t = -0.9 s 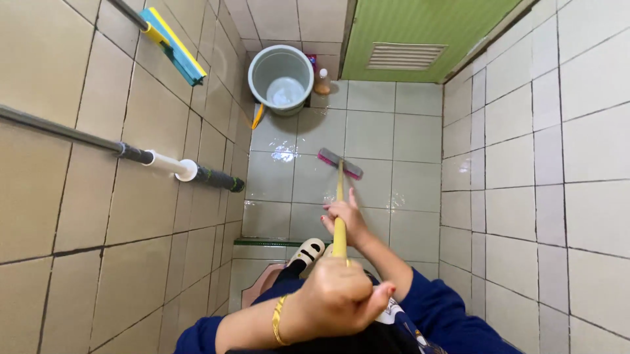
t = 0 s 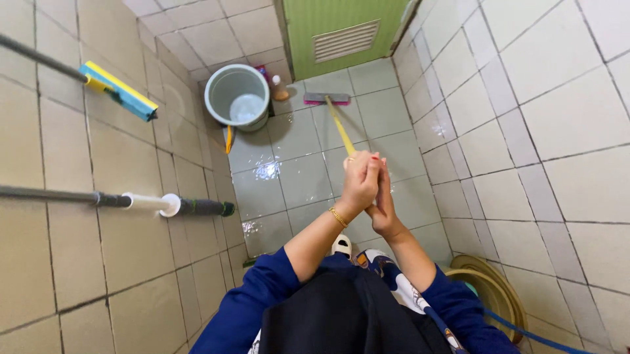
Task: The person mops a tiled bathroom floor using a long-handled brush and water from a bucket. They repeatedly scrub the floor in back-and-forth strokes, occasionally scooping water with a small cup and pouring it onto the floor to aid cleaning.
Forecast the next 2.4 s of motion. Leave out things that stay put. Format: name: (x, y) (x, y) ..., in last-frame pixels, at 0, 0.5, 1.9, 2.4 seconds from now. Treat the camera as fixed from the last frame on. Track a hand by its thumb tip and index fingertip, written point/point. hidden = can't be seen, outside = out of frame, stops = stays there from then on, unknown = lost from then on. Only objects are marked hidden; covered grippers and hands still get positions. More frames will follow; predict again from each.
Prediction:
yellow-handled floor brush with pink bristles: (341, 128) (347, 127) (353, 152) (362, 161)
left hand: (376, 155)/(379, 173) (364, 152)/(374, 149) (364, 185)/(368, 178) (375, 196)/(371, 193)
right hand: (361, 201)/(383, 158) (364, 171)/(372, 160) (404, 200)/(390, 215) (399, 226)/(392, 234)

